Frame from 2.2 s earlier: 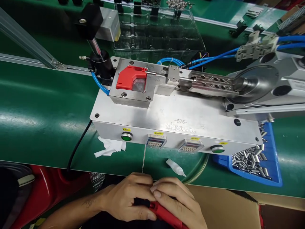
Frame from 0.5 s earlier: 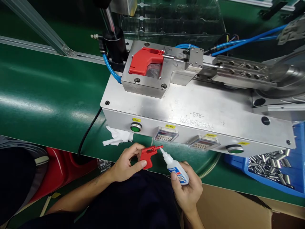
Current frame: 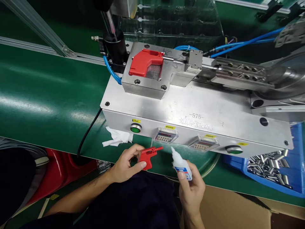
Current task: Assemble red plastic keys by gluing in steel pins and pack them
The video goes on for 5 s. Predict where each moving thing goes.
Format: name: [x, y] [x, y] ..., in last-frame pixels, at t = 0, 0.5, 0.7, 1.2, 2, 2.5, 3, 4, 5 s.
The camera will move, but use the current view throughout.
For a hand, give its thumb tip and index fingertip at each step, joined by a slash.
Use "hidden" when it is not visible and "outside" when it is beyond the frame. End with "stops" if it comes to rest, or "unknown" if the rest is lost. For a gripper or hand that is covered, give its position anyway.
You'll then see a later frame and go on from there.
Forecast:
red plastic key: [143, 62] [143, 62] [143, 62] [143, 62] [143, 62] [143, 62] [147, 61] [214, 124] [211, 125]
red plastic key: [147, 157] [146, 160] [147, 162] [148, 160] [153, 155] [153, 155] [153, 156] [153, 56] [148, 64]
white glue bottle: [181, 165] [192, 172] [191, 168] stops
steel pin: hidden hidden hidden [303, 156] [192, 47] [179, 53] hidden hidden hidden
left hand: [147, 160]/[147, 155] [147, 163]/[143, 154] [150, 164]/[145, 154] [150, 162]/[147, 154] [152, 161]/[153, 156] [150, 161]/[152, 155] [150, 160]/[151, 155] [145, 52]/[154, 45] [140, 134]/[139, 131]
right hand: [179, 168]/[176, 161] [186, 172]/[188, 163] [235, 190]/[230, 178] [304, 151]/[298, 151] [197, 41]/[195, 49] [183, 55]/[176, 61] [151, 48]/[152, 55] [238, 127]/[226, 115] [259, 160]/[253, 156]

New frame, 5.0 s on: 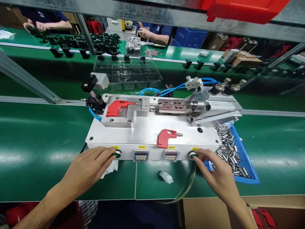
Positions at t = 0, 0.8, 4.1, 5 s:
red plastic key: hidden hidden outside [125, 178]
left hand: [114, 155]/[115, 153] [127, 155]/[128, 156] unknown
right hand: [194, 154]/[192, 153] [188, 154]/[194, 151] outside/[217, 206] [161, 180]/[165, 169]

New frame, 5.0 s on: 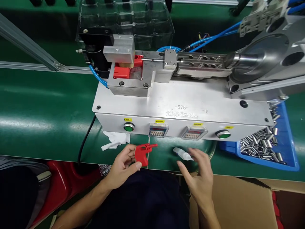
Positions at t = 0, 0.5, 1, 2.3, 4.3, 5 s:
red plastic key: [142, 153] [151, 159] [148, 159] [148, 160] hidden [147, 156]
white glue bottle: [183, 154] [190, 165] [181, 166] [184, 168] [187, 158] [187, 158]
steel pin: hidden hidden hidden hidden [267, 141] [218, 101]
left hand: [142, 162]/[141, 154] [148, 157]/[148, 159] [146, 158]/[145, 160] [147, 161]/[145, 161] unknown
right hand: [181, 159]/[188, 149] [183, 164]/[182, 156] [170, 162]/[173, 156] [174, 164]/[176, 157] [266, 145]/[259, 143] unknown

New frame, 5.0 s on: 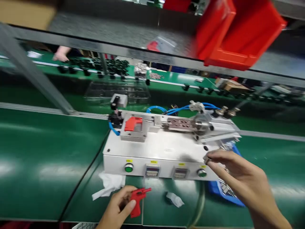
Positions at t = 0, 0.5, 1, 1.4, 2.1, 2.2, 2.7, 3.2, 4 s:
red plastic key: [132, 123] [132, 123] [130, 120] [130, 121] [168, 148] [171, 150] stops
red plastic key: [137, 200] [137, 197] [139, 193] [139, 195] [122, 137] [133, 118] [135, 120] [131, 123] [131, 123]
steel pin: [184, 145] [147, 119] hidden hidden hidden hidden hidden hidden hidden
left hand: [133, 197]/[136, 191] [135, 198]/[139, 190] [136, 197]/[140, 188] [138, 197]/[140, 189] [118, 144]/[123, 133] [128, 117]/[136, 111] [132, 122]/[134, 116] [122, 159]/[126, 159] [131, 165]/[129, 164]

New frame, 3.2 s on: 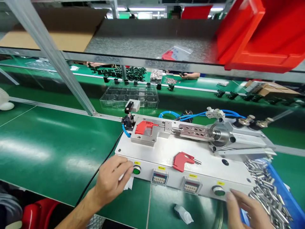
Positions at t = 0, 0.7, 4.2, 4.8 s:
left hand: [131, 161]/[135, 161] [139, 169]/[138, 167] unknown
right hand: [223, 188]/[224, 184] [216, 188]/[219, 186] unknown

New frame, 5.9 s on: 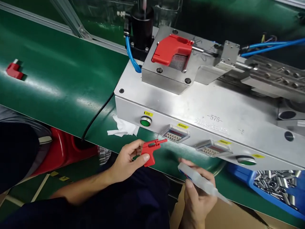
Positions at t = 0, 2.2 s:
right hand: [187, 174]/[190, 168] [224, 197]/[226, 188]

